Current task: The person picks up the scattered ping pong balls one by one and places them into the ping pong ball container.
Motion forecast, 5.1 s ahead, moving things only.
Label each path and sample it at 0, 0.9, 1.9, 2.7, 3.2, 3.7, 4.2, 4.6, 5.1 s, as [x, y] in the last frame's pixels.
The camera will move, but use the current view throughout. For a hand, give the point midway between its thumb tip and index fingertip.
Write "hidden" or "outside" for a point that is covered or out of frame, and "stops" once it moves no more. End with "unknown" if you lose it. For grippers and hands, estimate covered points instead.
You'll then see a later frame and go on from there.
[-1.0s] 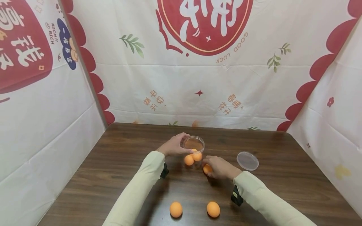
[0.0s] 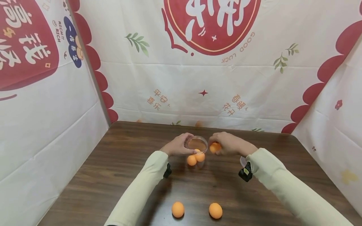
orange ping pong ball: [215, 148] [202, 141] [200, 144] [192, 151] stops
right hand: [218, 151] [205, 142] [203, 145] [205, 146] [213, 147] [223, 159] [222, 173] [221, 186] [218, 201]

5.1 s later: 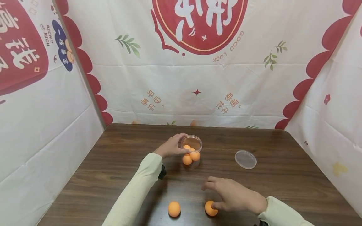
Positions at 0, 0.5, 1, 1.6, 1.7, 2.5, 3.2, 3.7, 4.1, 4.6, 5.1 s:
orange ping pong ball: [212, 208] [212, 209] [212, 209] [212, 209] [212, 209] [205, 181] [206, 153] [199, 142] [197, 140] [195, 141] [194, 142]
right hand: [212, 199] [212, 210] [211, 214] [213, 214] [213, 214] [207, 185] [206, 156] [201, 143] [198, 141] [197, 141] [195, 142]

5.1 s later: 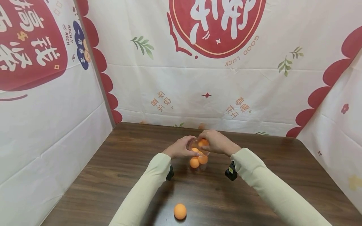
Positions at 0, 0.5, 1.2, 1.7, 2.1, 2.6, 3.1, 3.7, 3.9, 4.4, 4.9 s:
orange ping pong ball: [180, 212] [180, 212] [180, 212] [180, 212] [180, 212] [180, 212] [180, 212] [180, 214] [181, 216] [184, 216] [191, 206]
right hand: [205, 145] [207, 145] [210, 155] [212, 170] [206, 185] [196, 198] [186, 212] [183, 220] [183, 220] [185, 220] [193, 209]

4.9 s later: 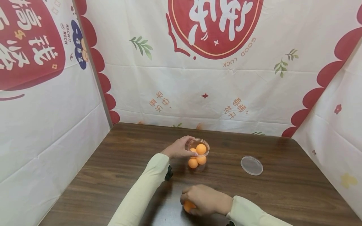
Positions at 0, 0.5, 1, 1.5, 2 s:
orange ping pong ball: [189, 205] [201, 187] [209, 166] [210, 151] [204, 146]
right hand: [192, 208] [204, 190] [211, 168] [213, 152] [206, 147]

